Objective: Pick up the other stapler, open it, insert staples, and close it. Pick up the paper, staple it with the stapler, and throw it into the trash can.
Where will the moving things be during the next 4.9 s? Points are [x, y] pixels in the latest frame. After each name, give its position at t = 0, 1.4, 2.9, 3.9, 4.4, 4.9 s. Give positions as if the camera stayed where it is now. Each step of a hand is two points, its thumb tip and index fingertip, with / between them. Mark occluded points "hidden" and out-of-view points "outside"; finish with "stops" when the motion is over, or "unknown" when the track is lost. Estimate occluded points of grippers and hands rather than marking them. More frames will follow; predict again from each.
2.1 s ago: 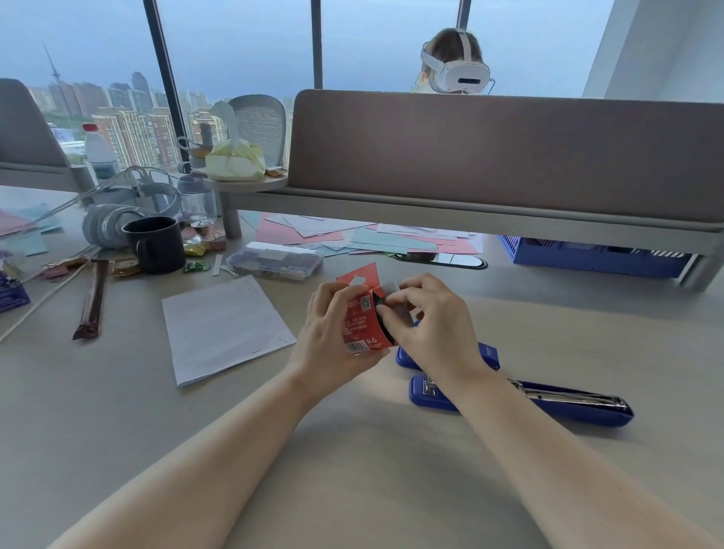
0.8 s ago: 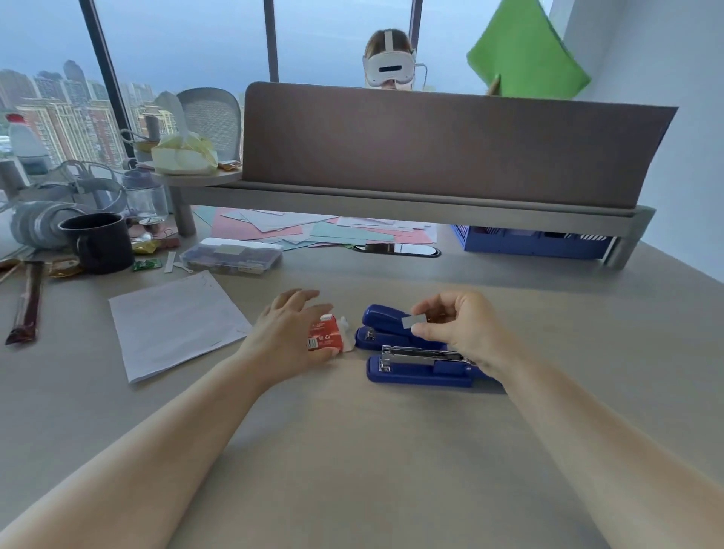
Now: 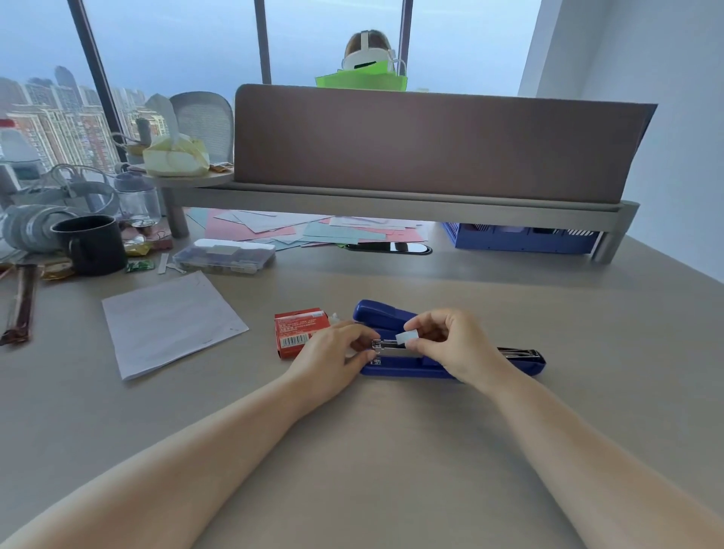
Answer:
blue stapler: [413, 361] [408, 357] [418, 366] [381, 372] [323, 377] [277, 392]
white paper: [171, 321] [171, 321] [171, 321] [171, 321] [172, 335] [159, 358]
left hand: [375, 348]/[381, 334] [376, 349]/[381, 331] [370, 360]/[368, 350] [236, 352]/[208, 317] [190, 358]/[176, 359] [147, 386]/[87, 356]
right hand: [402, 343]/[404, 331] [419, 343]/[400, 319] [479, 334]/[493, 303] [351, 382]/[362, 367] [286, 387]/[303, 367] [232, 341]/[279, 367]

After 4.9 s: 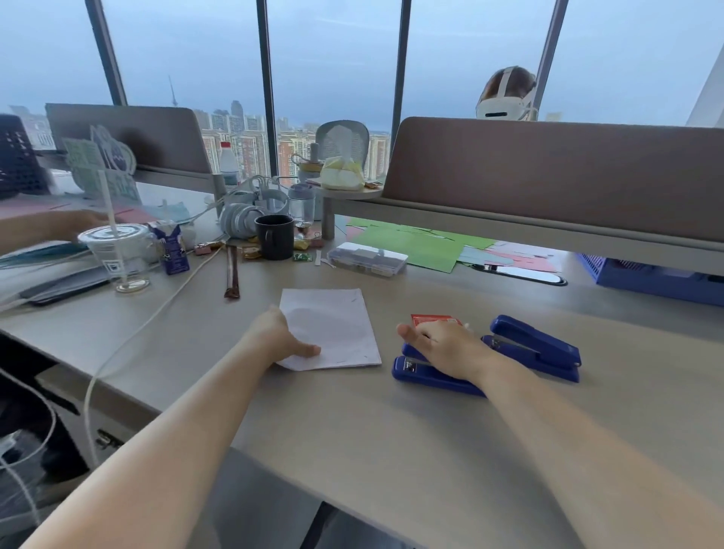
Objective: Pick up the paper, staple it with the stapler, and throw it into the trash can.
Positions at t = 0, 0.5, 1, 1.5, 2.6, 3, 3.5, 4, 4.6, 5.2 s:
white paper: [328, 328] [351, 324] [346, 333] [364, 335] [365, 335] [363, 336] [364, 333] [348, 324] [318, 296] [395, 271]
left hand: [318, 348]/[279, 316] [320, 333]/[326, 306] [320, 331]/[325, 301] [343, 335]/[345, 301] [347, 347]/[344, 307] [338, 329]/[336, 307] [336, 331]/[340, 312] [316, 317]/[324, 304] [267, 268]/[288, 277] [342, 250]/[341, 263]
right hand: [398, 323]/[426, 356] [413, 295]/[412, 336] [409, 298]/[413, 336] [407, 298]/[415, 337] [397, 316]/[400, 302] [408, 326]/[402, 302] [403, 299]/[403, 309] [402, 327]/[407, 332] [363, 295]/[357, 290] [432, 244]/[418, 253]

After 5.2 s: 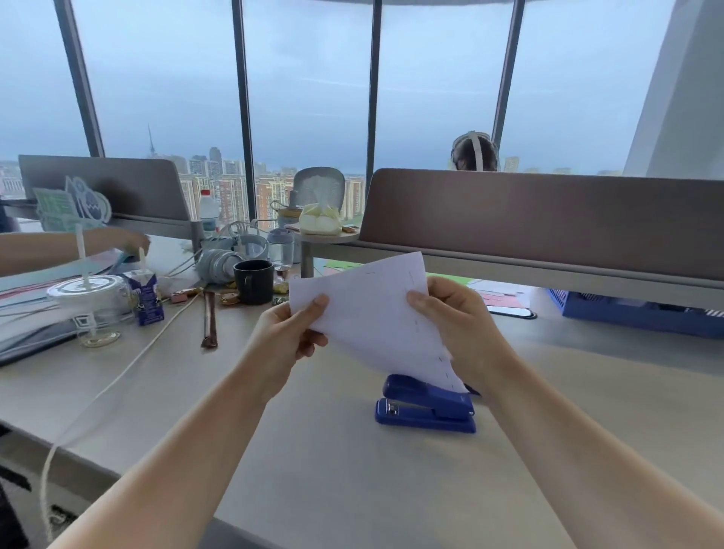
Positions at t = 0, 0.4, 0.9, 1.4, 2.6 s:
white paper: [376, 317] [423, 322] [569, 320] outside hidden
left hand: [324, 298]/[323, 311] [368, 293]/[369, 306] [509, 319]/[522, 313] outside unknown
right hand: [409, 291]/[396, 300] [458, 300]/[450, 295] [637, 324]/[658, 308] outside unknown

